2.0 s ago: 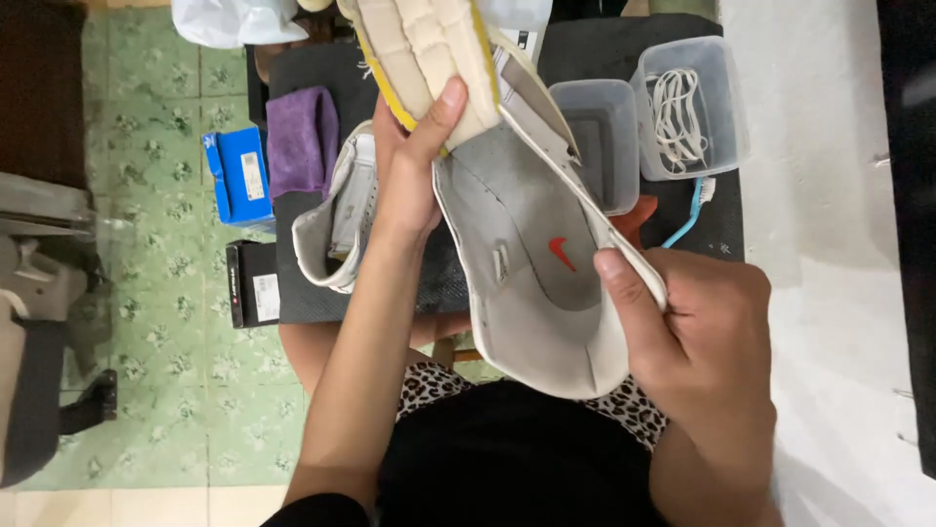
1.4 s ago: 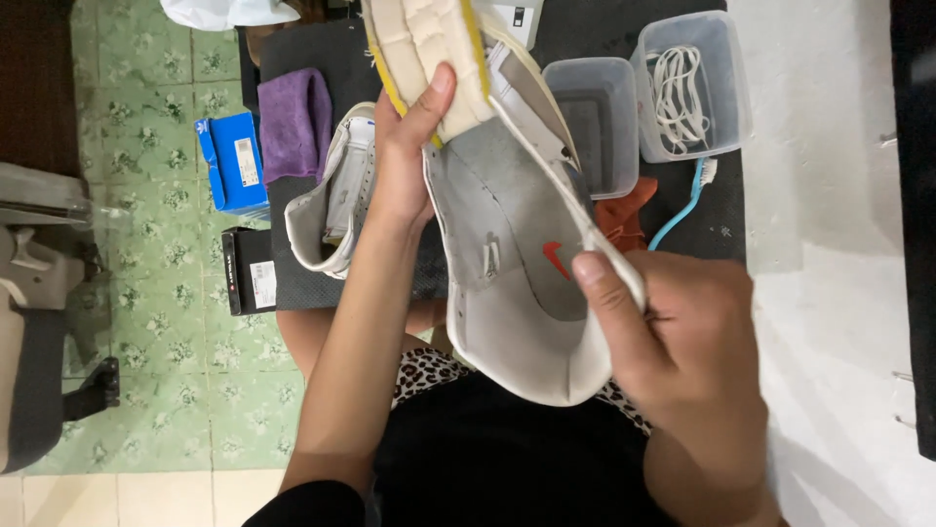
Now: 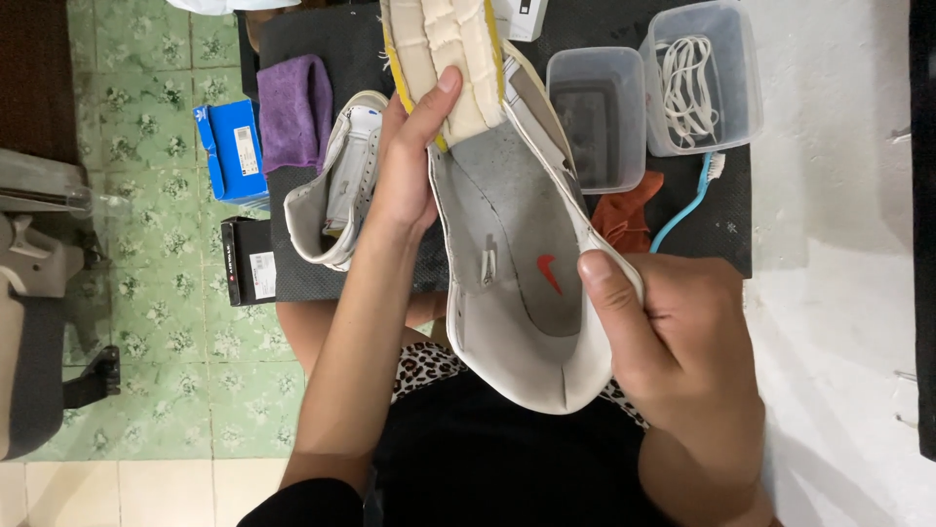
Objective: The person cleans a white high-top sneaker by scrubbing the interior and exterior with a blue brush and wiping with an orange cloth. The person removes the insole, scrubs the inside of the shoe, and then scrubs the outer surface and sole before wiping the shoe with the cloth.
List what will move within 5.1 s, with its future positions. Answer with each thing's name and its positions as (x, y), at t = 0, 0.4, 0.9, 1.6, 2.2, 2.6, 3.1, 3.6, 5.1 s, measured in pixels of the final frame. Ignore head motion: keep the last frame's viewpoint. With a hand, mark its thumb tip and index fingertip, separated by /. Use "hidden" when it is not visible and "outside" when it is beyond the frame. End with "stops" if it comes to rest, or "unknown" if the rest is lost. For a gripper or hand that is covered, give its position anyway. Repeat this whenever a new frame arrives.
white high-top sneaker with yellow-edged tongue: (507, 202) (505, 205) (503, 203) (490, 174) (470, 177) (472, 163) (458, 164) (455, 151) (462, 170)
left hand: (450, 76)/(449, 50) (452, 80)/(453, 55) (449, 79)/(447, 58) (498, 134)/(461, 91) (490, 177)/(439, 107) (487, 163)/(432, 98) (483, 161)/(424, 96) (454, 146)/(412, 103) (456, 162)/(410, 119)
right hand: (598, 259)/(663, 329) (581, 275)/(651, 345) (583, 269)/(649, 338) (505, 207)/(485, 182) (457, 201)/(449, 185) (456, 171)/(448, 157) (431, 164)/(418, 149) (438, 166)/(431, 136) (472, 215)/(492, 179)

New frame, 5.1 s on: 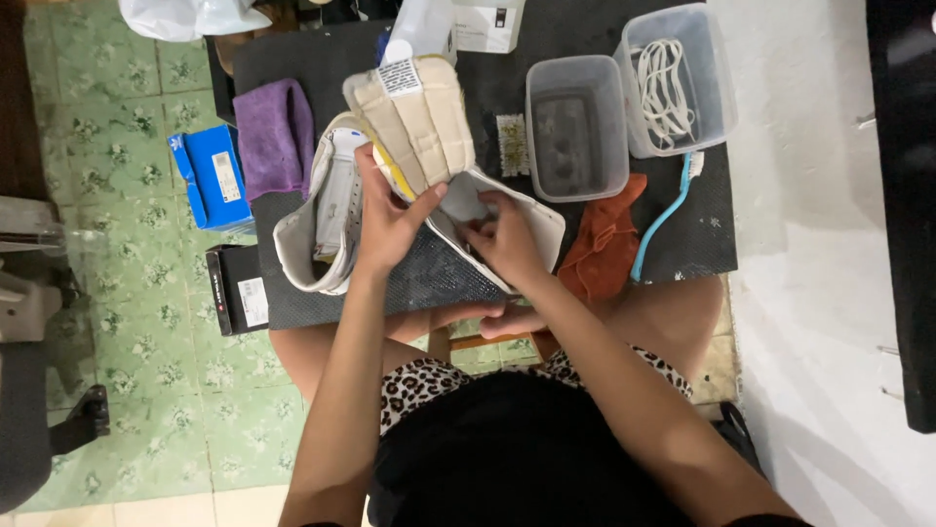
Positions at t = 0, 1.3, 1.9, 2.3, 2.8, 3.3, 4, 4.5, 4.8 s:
white high-top sneaker with yellow-edged tongue: (450, 190) (470, 206) (455, 198) (450, 194) (464, 227) (456, 223) (451, 216) (454, 222) (460, 225)
light blue long-handled brush: (667, 211) (667, 211) (667, 211) (667, 211) (662, 217) (722, 247) (482, 270) (488, 290) (514, 292)
left hand: (446, 185)/(397, 147) (473, 202)/(415, 117) (452, 191)/(405, 114) (420, 157)/(383, 120) (433, 169)/(413, 146) (418, 210)/(446, 195) (433, 213)/(457, 202) (432, 214)/(459, 206) (442, 225)/(455, 213)
right hand: (463, 232)/(480, 195) (468, 237)/(457, 219) (429, 203)/(443, 204) (446, 223)/(448, 213) (655, 221)/(663, 243) (739, 285)/(728, 263) (482, 324)/(490, 303) (491, 313)/(500, 307) (531, 312)/(543, 310)

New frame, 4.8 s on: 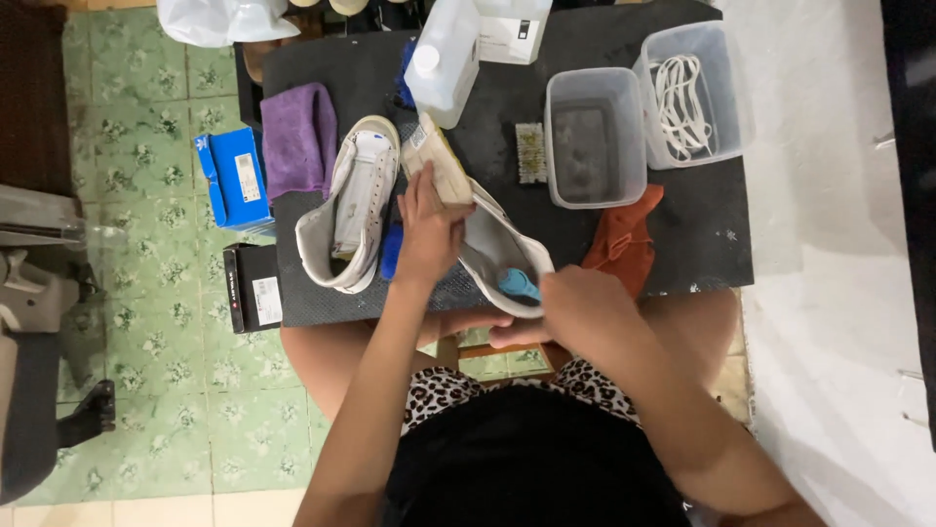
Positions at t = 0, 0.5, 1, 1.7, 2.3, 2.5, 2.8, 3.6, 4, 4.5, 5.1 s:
white high-top sneaker with yellow-edged tongue: (480, 227) (479, 231) (495, 249) (494, 235) (505, 242) (497, 240) (494, 238) (501, 244) stops
light blue long-handled brush: (534, 293) (664, 250) (717, 266) (484, 239) (484, 240) (495, 233) (485, 228) (620, 205) (615, 155) (616, 170) (624, 213)
left hand: (462, 226)/(475, 215) (522, 255)/(511, 225) (536, 205)/(501, 212) (444, 227)/(432, 200) (481, 179)/(472, 162) (478, 179)/(468, 168) (478, 177)/(469, 163) stops
right hand: (550, 313)/(562, 312) (704, 317)/(679, 259) (765, 326)/(746, 283) (491, 296)/(489, 257) (498, 284)/(493, 274) (503, 279)/(500, 250) (498, 263)/(492, 248) (655, 225)/(643, 218) (629, 169)/(627, 162) (653, 179)/(644, 172) (659, 226)/(650, 219)

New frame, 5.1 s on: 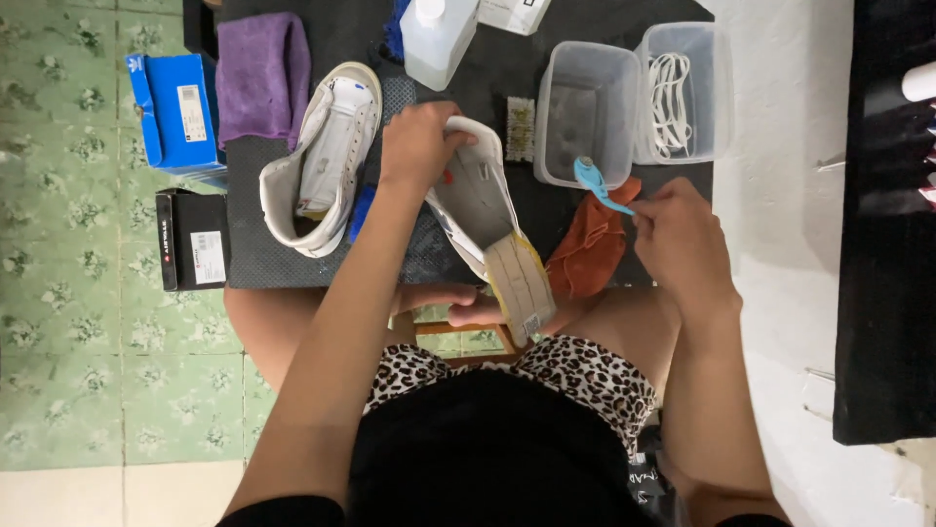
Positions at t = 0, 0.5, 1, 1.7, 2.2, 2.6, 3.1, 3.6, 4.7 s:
light blue long-handled brush: (610, 202) (610, 201) (612, 171) (572, 153) (573, 157) (569, 156) (522, 240) (480, 211) (519, 212)
right hand: (641, 219)/(632, 211) (657, 205)/(659, 202) (655, 173)/(654, 160) (596, 181)/(576, 168) (597, 177)/(588, 166) (586, 183)/(587, 163) (542, 286)/(526, 264) (494, 252)/(488, 247) (536, 254)/(537, 248)

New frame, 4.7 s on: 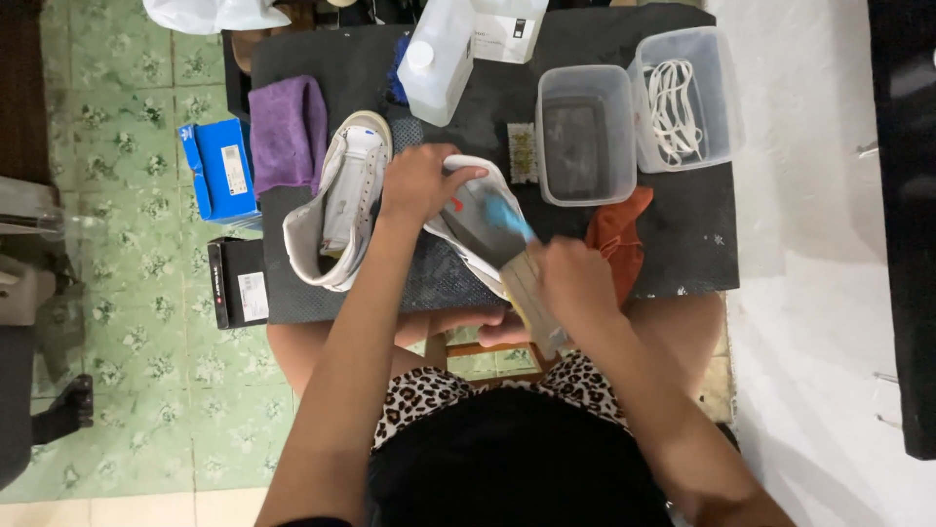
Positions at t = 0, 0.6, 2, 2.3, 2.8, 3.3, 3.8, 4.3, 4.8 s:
white high-top sneaker with yellow-edged tongue: (490, 242) (492, 240) (440, 239) (468, 226) (464, 219) (463, 222) (463, 221) (467, 222) (470, 222)
light blue long-handled brush: (524, 233) (524, 234) (512, 277) (503, 296) (476, 273) (465, 281) (475, 281) (485, 291) (480, 282)
left hand: (482, 170)/(461, 165) (478, 170)/(454, 169) (451, 317)/(444, 294) (487, 295)/(460, 260) (445, 246)/(432, 214) (435, 254)/(425, 223) (431, 251)/(428, 225) (440, 257)/(433, 229) (453, 256)/(443, 228)
right hand: (544, 272)/(546, 266) (550, 276)/(538, 257) (540, 329)/(529, 282) (543, 340)/(525, 303) (499, 321)/(506, 312) (491, 312)/(499, 314) (510, 324)/(522, 332) (520, 311)/(533, 332) (508, 311)/(495, 296)

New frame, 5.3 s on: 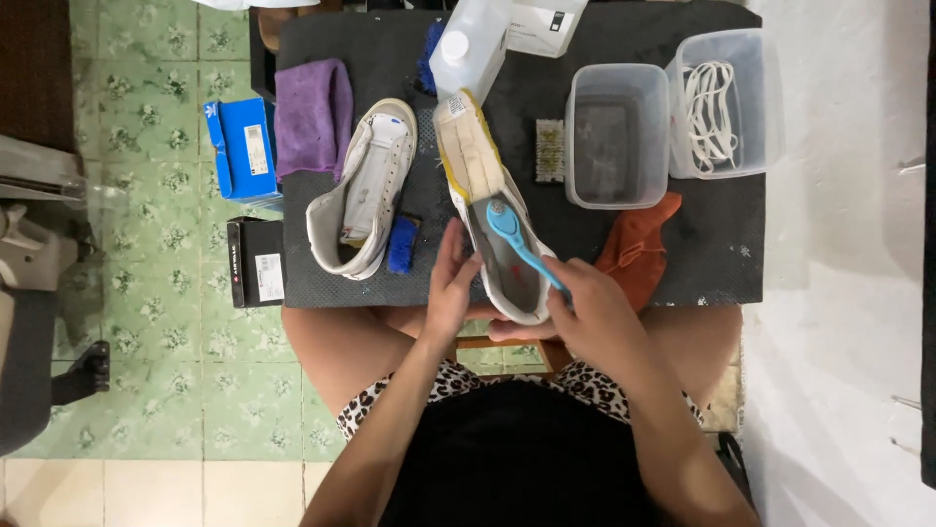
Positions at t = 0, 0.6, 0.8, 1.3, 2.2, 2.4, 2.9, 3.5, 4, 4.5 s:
light blue long-handled brush: (531, 256) (523, 225) (525, 209) (522, 296) (487, 273) (494, 261) (519, 278) (492, 264) (511, 293) (500, 272)
left hand: (479, 258)/(450, 221) (518, 238)/(458, 217) (520, 239)/(462, 218) (482, 275)/(462, 221) (473, 278)/(464, 215) (480, 277)/(467, 213) (486, 275)/(470, 215) (466, 274)/(449, 211) (487, 267)/(459, 202) (481, 258)/(459, 206)
right hand: (549, 291)/(534, 255) (543, 251)/(527, 232) (540, 227)/(539, 211) (543, 339)/(517, 286) (508, 316)/(497, 286) (515, 296)/(505, 270) (543, 301)/(526, 284) (515, 299)/(494, 275) (540, 310)/(541, 338) (536, 293)/(521, 281)

